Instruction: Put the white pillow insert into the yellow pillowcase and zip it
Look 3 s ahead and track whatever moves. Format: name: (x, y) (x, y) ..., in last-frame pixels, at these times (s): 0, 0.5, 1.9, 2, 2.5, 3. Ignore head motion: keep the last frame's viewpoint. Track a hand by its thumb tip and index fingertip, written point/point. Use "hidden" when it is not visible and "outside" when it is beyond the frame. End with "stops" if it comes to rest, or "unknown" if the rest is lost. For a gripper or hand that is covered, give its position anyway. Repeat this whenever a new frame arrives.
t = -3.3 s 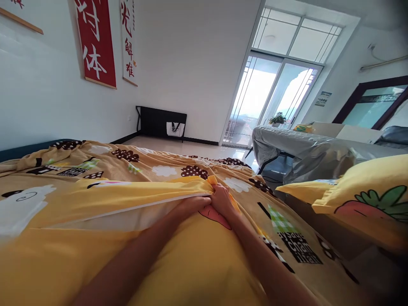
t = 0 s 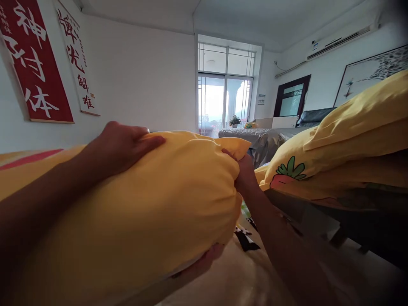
yellow rabbit-print pillowcase: (121, 217) (122, 232) (113, 238) (116, 235) (105, 212) (106, 216)
left hand: (162, 145)/(138, 159) (170, 169)/(164, 169) (201, 142)/(191, 149) (206, 139)/(188, 150) (174, 106)/(134, 123) (186, 108)/(142, 120)

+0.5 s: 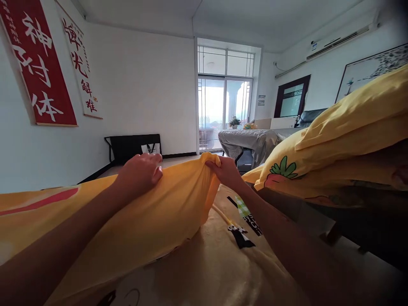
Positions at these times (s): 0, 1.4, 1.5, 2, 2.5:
yellow rabbit-print pillowcase: (121, 225) (113, 230) (116, 228) (106, 207) (107, 210)
left hand: (166, 169)/(161, 169) (193, 143)/(185, 150) (197, 140)/(182, 151) (166, 112)/(130, 127) (176, 114)/(137, 125)
right hand: (205, 162)/(213, 170) (200, 206)/(199, 210) (198, 211)/(198, 213) (193, 211)/(198, 219) (193, 209)/(190, 205)

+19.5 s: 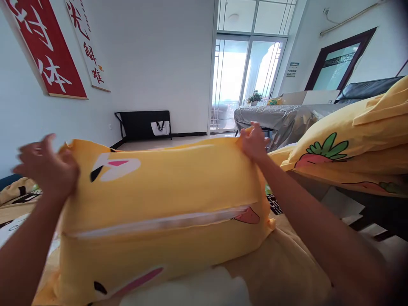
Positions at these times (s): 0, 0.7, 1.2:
yellow rabbit-print pillowcase: (163, 208) (170, 206) (172, 207)
white pillow insert: (163, 223) (171, 176) hidden
right hand: (241, 130)/(249, 125) (252, 194)/(249, 201) (248, 191)/(251, 200)

